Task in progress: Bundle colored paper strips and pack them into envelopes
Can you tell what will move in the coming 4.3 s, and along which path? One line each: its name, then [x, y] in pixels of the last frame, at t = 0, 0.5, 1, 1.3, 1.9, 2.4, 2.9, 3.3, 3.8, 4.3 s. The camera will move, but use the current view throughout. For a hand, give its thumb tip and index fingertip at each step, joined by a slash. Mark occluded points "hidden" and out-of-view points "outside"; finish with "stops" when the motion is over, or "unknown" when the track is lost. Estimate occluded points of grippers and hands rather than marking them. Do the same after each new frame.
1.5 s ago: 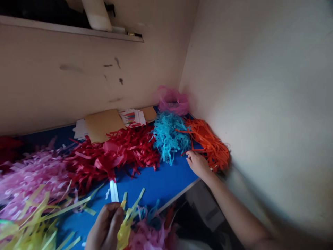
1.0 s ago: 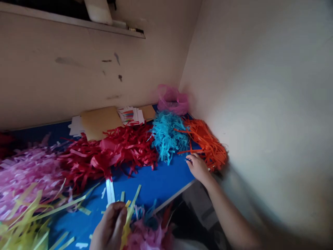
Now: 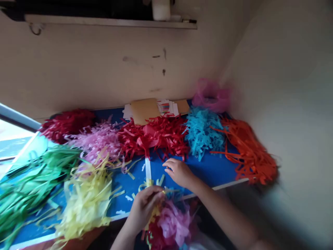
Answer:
yellow paper tassel: [153, 205] [128, 205] [145, 206] [151, 198] [152, 194] [153, 194] [153, 196] [154, 208] [147, 201] [160, 218]
thin white ribbon: hidden hidden hidden hidden hidden [164, 188] [192, 211] [201, 208] [238, 167] [207, 196]
left hand: [161, 189]/[162, 194] [90, 199]/[94, 200] [146, 184]/[147, 182] [158, 184]/[159, 185] [162, 188]/[161, 188] [164, 190]/[164, 186] [163, 191]/[162, 192] [173, 189]/[172, 188] [179, 195]/[175, 204] [173, 196]/[173, 200]
right hand: [167, 169]/[162, 167] [151, 179]/[146, 180] [151, 180]/[150, 177] [160, 180]/[162, 179] [167, 184]/[166, 181] [172, 184]/[169, 187] [188, 188]/[185, 188] [202, 207]/[202, 209] [250, 166]/[248, 162] [229, 177]/[225, 186]

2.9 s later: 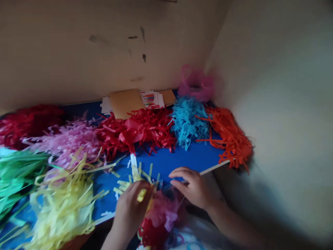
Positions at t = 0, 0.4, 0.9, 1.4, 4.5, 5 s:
yellow paper tassel: [142, 193] [145, 205] [137, 199] [150, 214] [145, 212] [145, 212]
thin white ribbon: [180, 201] [189, 196] [220, 154] [191, 187] hidden hidden
left hand: [149, 188]/[148, 189] [158, 185]/[158, 184] [166, 189]/[163, 198] [160, 191]/[160, 194] [88, 194]/[99, 187] [13, 196]/[5, 202]
right hand: [174, 180]/[171, 181] [190, 195]/[190, 197] [230, 151]/[228, 148] [211, 165]/[208, 174] unknown

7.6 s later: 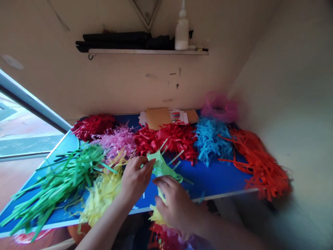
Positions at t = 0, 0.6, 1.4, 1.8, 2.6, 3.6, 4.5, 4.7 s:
green paper tassel: [163, 167] [184, 163] [171, 177] [176, 174] [176, 174] [176, 181] [176, 175] [175, 174]
left hand: [152, 164]/[155, 161] [169, 175]/[175, 170] [147, 184]/[157, 170] [169, 181]/[173, 179] [170, 182]/[172, 179] [168, 178]/[164, 184] [167, 180]/[169, 181] [167, 175]/[166, 179]
right hand: [159, 195]/[151, 180] [202, 169]/[200, 155] [184, 184]/[180, 183] [184, 178]/[184, 179] [183, 179]/[183, 180] [182, 175]/[186, 179] [183, 178]/[184, 178] [182, 172]/[186, 174]

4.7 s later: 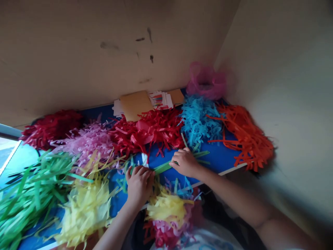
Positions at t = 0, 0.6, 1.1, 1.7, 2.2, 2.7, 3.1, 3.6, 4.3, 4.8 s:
green paper tassel: [162, 168] [161, 167] [161, 167] [165, 166] [165, 167] [162, 165] [166, 169] [166, 168] [180, 186] [179, 186]
left hand: [153, 171]/[154, 176] [151, 172]/[157, 171] [153, 171]/[157, 171] [154, 172]/[155, 175] [153, 171]/[161, 171] [157, 167]/[161, 169] [155, 173]/[155, 175] [157, 174]/[164, 170] [163, 176]/[167, 175] [169, 176]/[171, 175]
right hand: [170, 163]/[175, 165] [169, 169]/[169, 167] [168, 165]/[168, 168] [173, 161]/[175, 160] [170, 162]/[170, 163] [164, 163]/[165, 164] [175, 166]/[178, 166] [172, 165]/[172, 167] [170, 179]/[168, 175] [172, 172]/[174, 171]

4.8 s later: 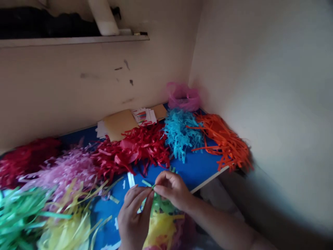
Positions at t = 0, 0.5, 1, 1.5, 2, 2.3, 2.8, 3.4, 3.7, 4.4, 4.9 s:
green paper tassel: [161, 203] [162, 208] [162, 203] [152, 205] [156, 204] [156, 204] [158, 204] [154, 212] [154, 213] [143, 217] outside
left hand: [151, 195]/[153, 193] [153, 196]/[153, 195] [155, 193]/[158, 195] [139, 195]/[143, 195] [145, 194]/[147, 200] [147, 194]/[147, 196] [150, 191]/[152, 192] [152, 200]/[155, 199] [153, 203]/[152, 196] [151, 226]/[155, 227] outside
right hand: [152, 190]/[156, 188] [156, 190]/[158, 190] [159, 184]/[161, 185] [181, 155]/[177, 157] unknown

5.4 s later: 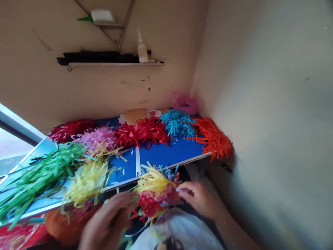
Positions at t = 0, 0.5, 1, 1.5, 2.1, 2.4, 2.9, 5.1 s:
yellow paper tassel: [153, 182] [153, 182] [153, 182] [153, 182] [153, 182] [153, 182] [137, 183] [159, 198]
green paper tassel: [149, 197] [154, 222] [153, 215] [156, 225] [145, 228] [136, 217] [107, 211] [169, 187]
multicolored paper tassel garland: [158, 199] [158, 199] [158, 199] [158, 199] [158, 199] [158, 199] [142, 214] [178, 199]
thin white ribbon: [177, 190] [194, 175] [164, 193] [157, 194] [171, 188] [199, 215] [184, 178] [147, 223]
right hand: [180, 193]/[177, 195] [212, 166]/[209, 166] [168, 190]/[167, 203] [158, 198]/[162, 214] [196, 169]/[197, 178] [239, 163]/[236, 175] [205, 157]/[202, 162] [203, 165]/[204, 167]

